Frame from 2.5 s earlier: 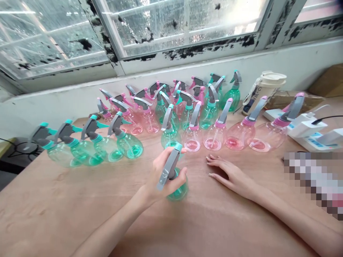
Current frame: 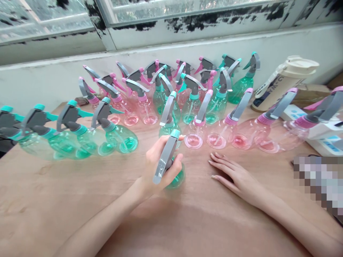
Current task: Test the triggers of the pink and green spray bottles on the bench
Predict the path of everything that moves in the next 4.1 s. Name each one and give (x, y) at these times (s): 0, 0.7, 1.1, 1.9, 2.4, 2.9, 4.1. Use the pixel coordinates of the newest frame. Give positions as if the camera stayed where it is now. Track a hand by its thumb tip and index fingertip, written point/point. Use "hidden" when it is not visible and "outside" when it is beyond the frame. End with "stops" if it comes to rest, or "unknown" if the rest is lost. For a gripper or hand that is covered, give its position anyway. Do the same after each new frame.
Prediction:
left hand: (179, 156)/(182, 143) (179, 155)/(183, 142) (181, 155)/(182, 154) (180, 158)/(185, 145) (180, 159)/(184, 145) (181, 157)/(179, 157) (181, 159)/(184, 145)

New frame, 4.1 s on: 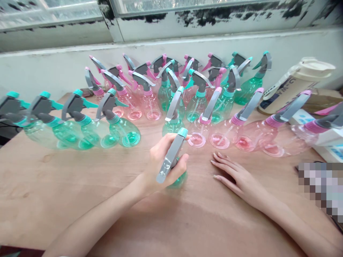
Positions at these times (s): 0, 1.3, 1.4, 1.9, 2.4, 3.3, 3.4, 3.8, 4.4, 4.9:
green spray bottle: (175, 166) (174, 167) (174, 167) (174, 167) (175, 168) (144, 158) (142, 152) (147, 131) (147, 125) (147, 125)
left hand: (184, 155)/(189, 141) (184, 156)/(190, 144) (184, 157)/(190, 143) (184, 156)/(191, 142) (185, 163)/(192, 146) (151, 156)/(146, 146) (150, 148)/(144, 141) (154, 124)/(147, 123) (147, 145)/(135, 132) (180, 134)/(169, 123)

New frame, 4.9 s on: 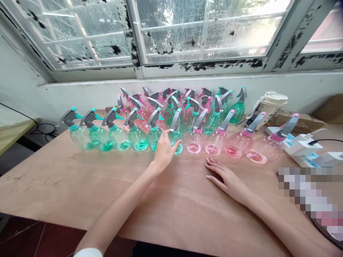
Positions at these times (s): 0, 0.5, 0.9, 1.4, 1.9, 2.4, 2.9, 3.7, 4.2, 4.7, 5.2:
green spray bottle: (175, 134) (174, 169) (176, 170) (181, 166) (181, 169) (178, 168) (179, 168) (178, 169) (178, 170) (180, 169) (178, 166)
left hand: (180, 140)/(173, 131) (176, 178)/(169, 161) (188, 164)/(184, 144) (185, 154)/(193, 142) (187, 152)/(191, 141) (186, 146)/(186, 146) (184, 149)/(188, 141) stops

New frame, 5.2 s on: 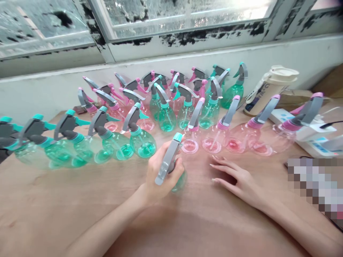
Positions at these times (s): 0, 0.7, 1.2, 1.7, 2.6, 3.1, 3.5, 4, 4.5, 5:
green spray bottle: (174, 169) (175, 172) (175, 170) (176, 171) (177, 171) (177, 170) (174, 176) (158, 162) (166, 138) (165, 133)
left hand: (179, 160)/(182, 146) (182, 164)/(184, 150) (181, 160)/(182, 146) (181, 161)/(183, 148) (183, 161)/(186, 147) (182, 160)/(186, 149) (182, 162)/(185, 156) (162, 150)/(159, 142) (170, 124)/(168, 121) (173, 126)/(164, 115)

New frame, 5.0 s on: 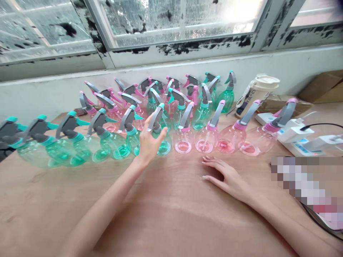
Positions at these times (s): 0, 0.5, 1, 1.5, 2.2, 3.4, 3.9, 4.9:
pink spray bottle: (183, 133) (183, 133) (185, 132) (183, 153) (174, 167) stops
left hand: (166, 127)/(158, 117) (174, 149)/(170, 135) (190, 134)/(185, 125) (187, 156)/(180, 146) (190, 170)/(183, 141) (183, 161)/(186, 144) (184, 161)/(186, 144) (181, 162)/(185, 145)

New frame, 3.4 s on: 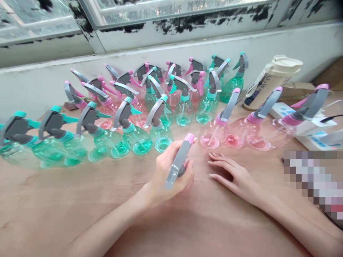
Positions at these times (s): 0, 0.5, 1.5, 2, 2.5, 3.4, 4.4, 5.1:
right hand: (214, 176)/(209, 166) (213, 175)/(209, 163) (214, 174)/(208, 164) (211, 179)/(206, 167) (207, 184)/(201, 164) (209, 181)/(204, 164) stops

